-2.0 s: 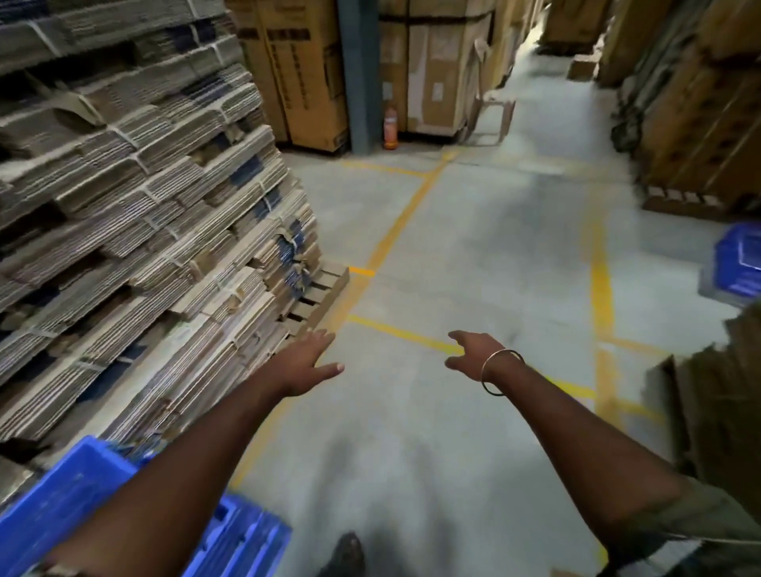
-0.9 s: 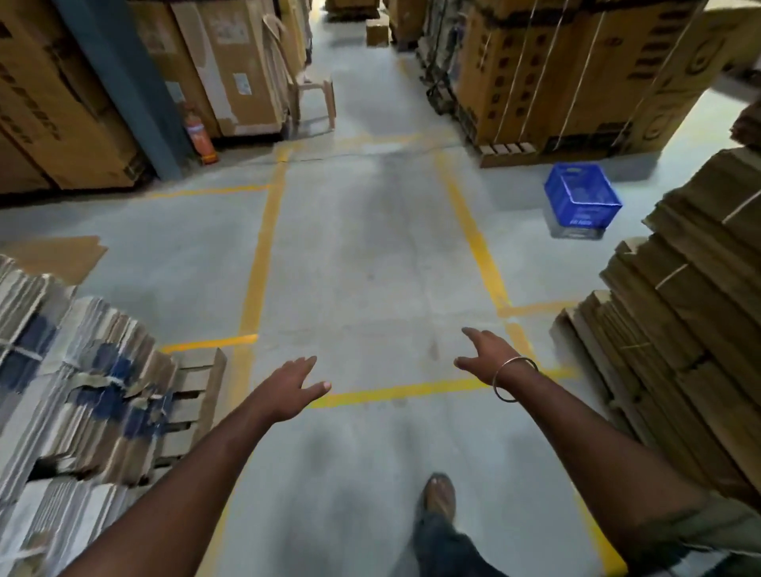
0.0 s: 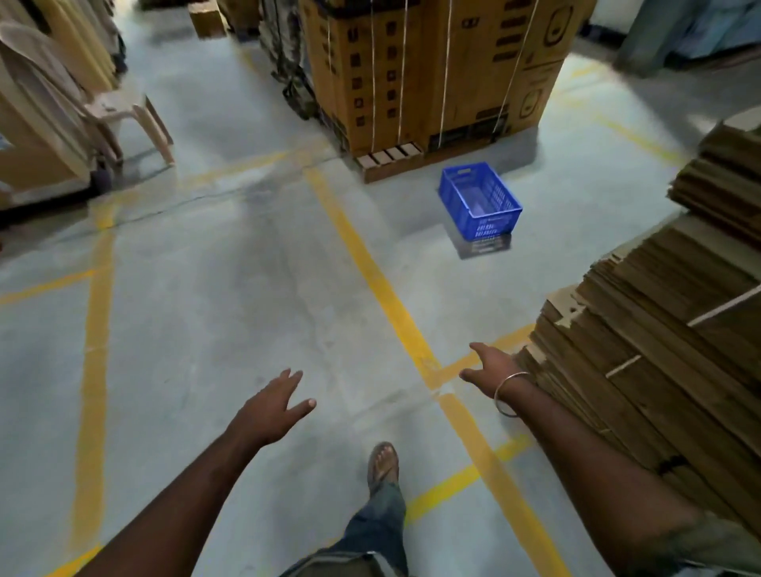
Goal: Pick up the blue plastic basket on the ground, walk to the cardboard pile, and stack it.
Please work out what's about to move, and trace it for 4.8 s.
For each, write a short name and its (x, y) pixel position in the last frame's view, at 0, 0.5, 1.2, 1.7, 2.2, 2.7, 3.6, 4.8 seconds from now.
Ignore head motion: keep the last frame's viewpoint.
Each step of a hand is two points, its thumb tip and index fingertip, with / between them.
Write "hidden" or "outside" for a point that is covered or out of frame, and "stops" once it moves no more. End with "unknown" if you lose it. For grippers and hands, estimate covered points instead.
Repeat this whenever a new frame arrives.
blue plastic basket with solid bottom: (479, 202) (479, 202) (479, 202) (479, 202) (479, 202) (476, 201) (505, 180) (424, 247)
left hand: (312, 402)/(298, 371) (370, 238)/(362, 225) (394, 153)/(389, 149) (446, 116)/(440, 123) (465, 122)/(460, 127) (465, 168)/(462, 167) (499, 128)/(491, 131) (496, 189)/(503, 198)
right hand: (461, 375)/(473, 346) (483, 259)/(498, 248) (485, 185)/(499, 185) (491, 153)/(503, 160) (499, 147)/(503, 155) (484, 202)/(489, 209) (527, 176)/(535, 187) (356, 211)/(349, 226)

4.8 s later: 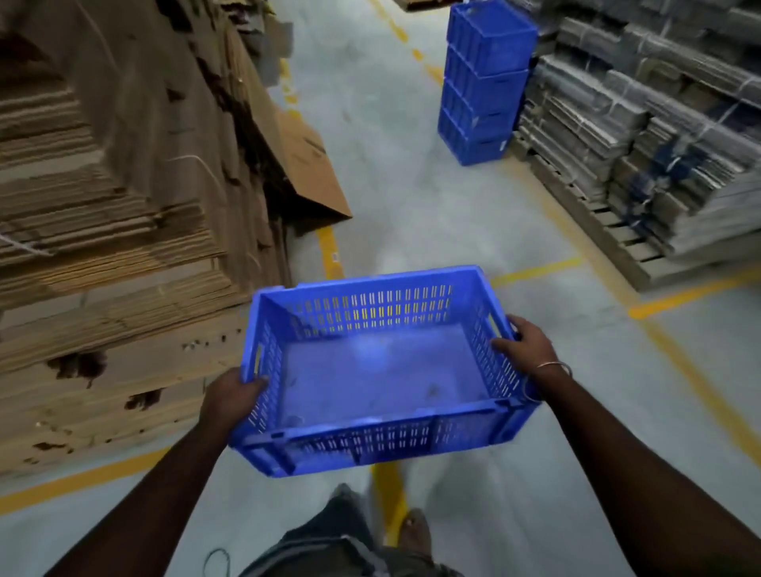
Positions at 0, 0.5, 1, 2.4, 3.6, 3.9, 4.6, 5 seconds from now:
blue plastic basket with solid bottom: (385, 371) (425, 269) (450, 180) (471, 15) outside outside outside outside
left hand: (269, 377)/(259, 382) (341, 243)/(330, 255) (384, 148)/(374, 156) outside outside outside outside outside
right hand: (490, 345)/(498, 323) (515, 248)/(529, 237) (528, 152)/(538, 151) outside outside outside outside outside

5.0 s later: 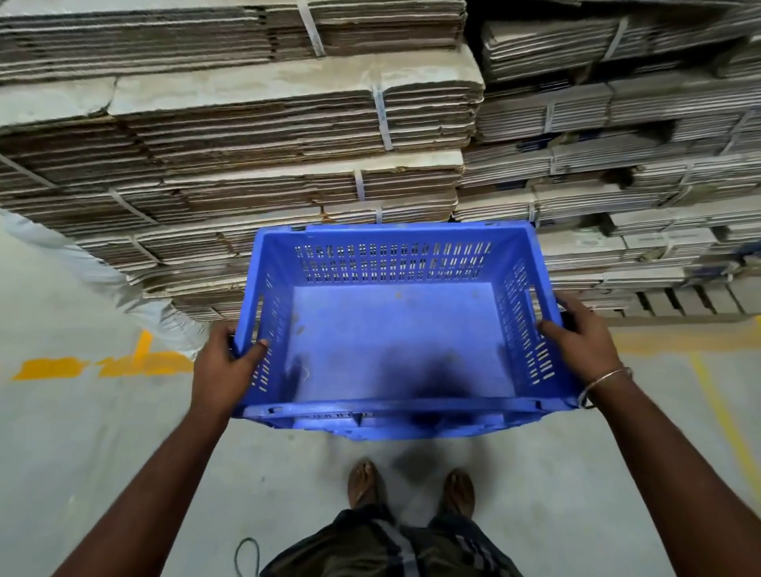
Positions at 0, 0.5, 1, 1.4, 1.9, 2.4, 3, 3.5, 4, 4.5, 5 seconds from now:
blue plastic basket with solid bottom: (398, 325) (393, 327) (393, 328) (400, 322) (400, 322) (400, 322) (400, 322) (400, 322) (400, 322) (400, 322) (430, 323)
left hand: (263, 343)/(244, 340) (267, 366)/(268, 357) (269, 404)/(269, 379) (275, 446)/(275, 428) (324, 461)/(297, 426) (321, 430)/(295, 405) (344, 423)/(319, 403) (345, 427)/(319, 406) (338, 445)/(320, 412) (253, 417)/(263, 402) (294, 390)/(284, 374)
right hand: (538, 323)/(541, 297) (556, 313)/(534, 323) (573, 337)/(548, 339) (530, 451)/(534, 437) (489, 454)/(503, 439) (514, 421)/(515, 417) (545, 417)/(538, 410) (541, 418)/(536, 410) (557, 426)/(552, 411) (614, 385)/(596, 373) (610, 364)/(603, 369)

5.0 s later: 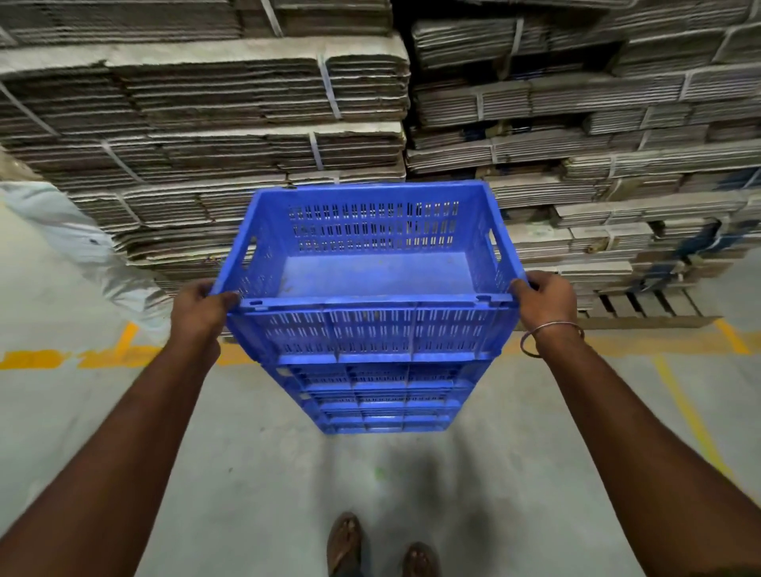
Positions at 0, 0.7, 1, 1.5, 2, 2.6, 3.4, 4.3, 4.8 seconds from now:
blue plastic basket with solid bottom: (373, 269) (372, 272) (370, 272) (360, 277) (360, 277) (360, 277) hidden hidden hidden
left hand: (238, 298)/(232, 289) (239, 314)/(233, 302) (237, 306)/(231, 301) (291, 350)/(305, 309) (375, 343)/(386, 298) (590, 383)/(596, 336) outside outside outside
right hand: (515, 284)/(511, 291) (512, 294)/(508, 302) (517, 292)/(511, 304) (472, 338)/(488, 299) (491, 346)/(510, 310) (682, 418)/(708, 384) outside outside outside

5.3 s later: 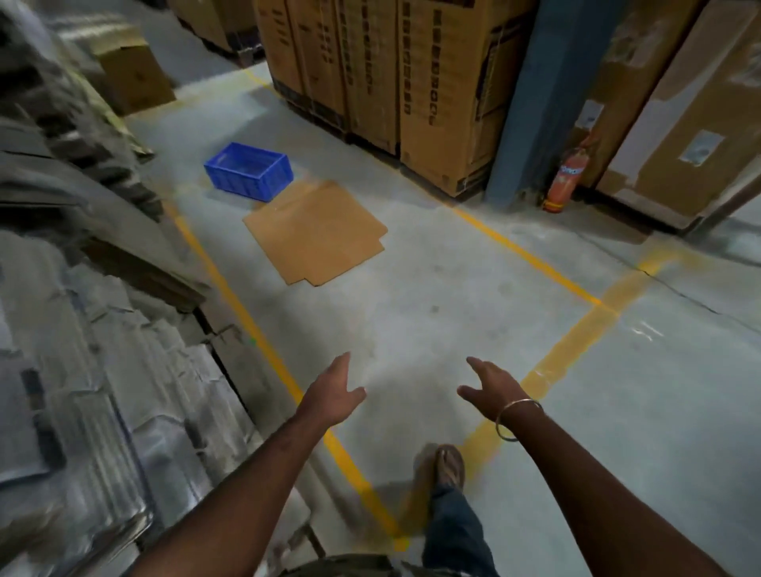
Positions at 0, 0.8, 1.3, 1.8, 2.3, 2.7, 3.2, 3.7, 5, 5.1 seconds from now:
blue plastic basket with lattice bottom: (249, 171) (249, 171) (249, 171) (249, 171) (249, 171) (249, 171) (249, 171) (249, 171) (271, 113) (279, 115)
left hand: (365, 389)/(345, 353) (291, 217)/(273, 212) (240, 154)/(224, 152) (194, 125)/(181, 126) (169, 101)/(160, 102) (183, 93)/(178, 97) (202, 122)/(201, 127) (217, 159)/(215, 161) (254, 78)/(250, 80) (265, 79)/(264, 78)
right hand: (459, 391)/(470, 360) (376, 191)/(376, 179) (315, 141)/(315, 133) (263, 112)/(264, 108) (231, 94)/(237, 92) (228, 94)/(239, 96) (243, 127)/(256, 131) (260, 167)/(269, 171) (266, 118)/(272, 122) (268, 118)/(278, 121)

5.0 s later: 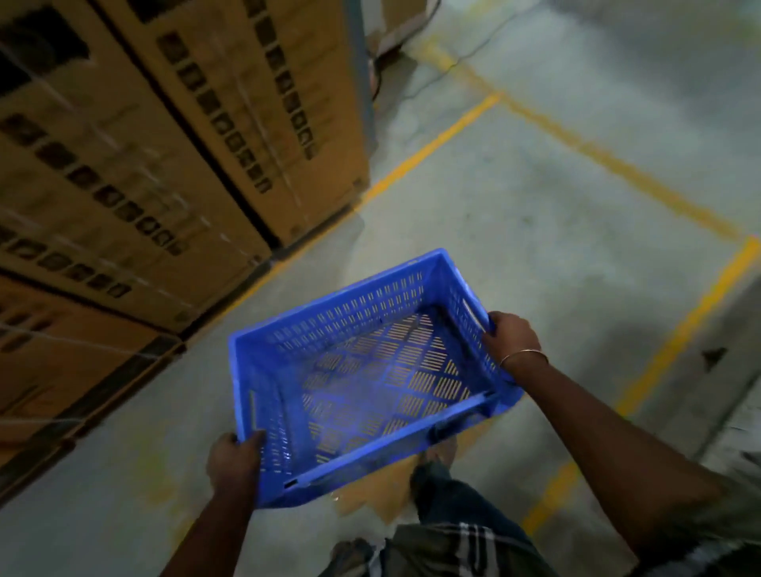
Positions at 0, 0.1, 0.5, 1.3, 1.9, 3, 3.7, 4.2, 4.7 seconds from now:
blue plastic basket with lattice bottom: (369, 378) (395, 349) (484, 253) (661, 92) outside outside outside outside outside
left hand: (264, 433)/(256, 450) (290, 389)/(274, 400) (386, 231)/(375, 212) (591, 25)/outside outside outside outside outside outside
right hand: (487, 337)/(487, 327) (521, 317)/(523, 297) (641, 248)/(654, 219) outside outside outside outside outside outside

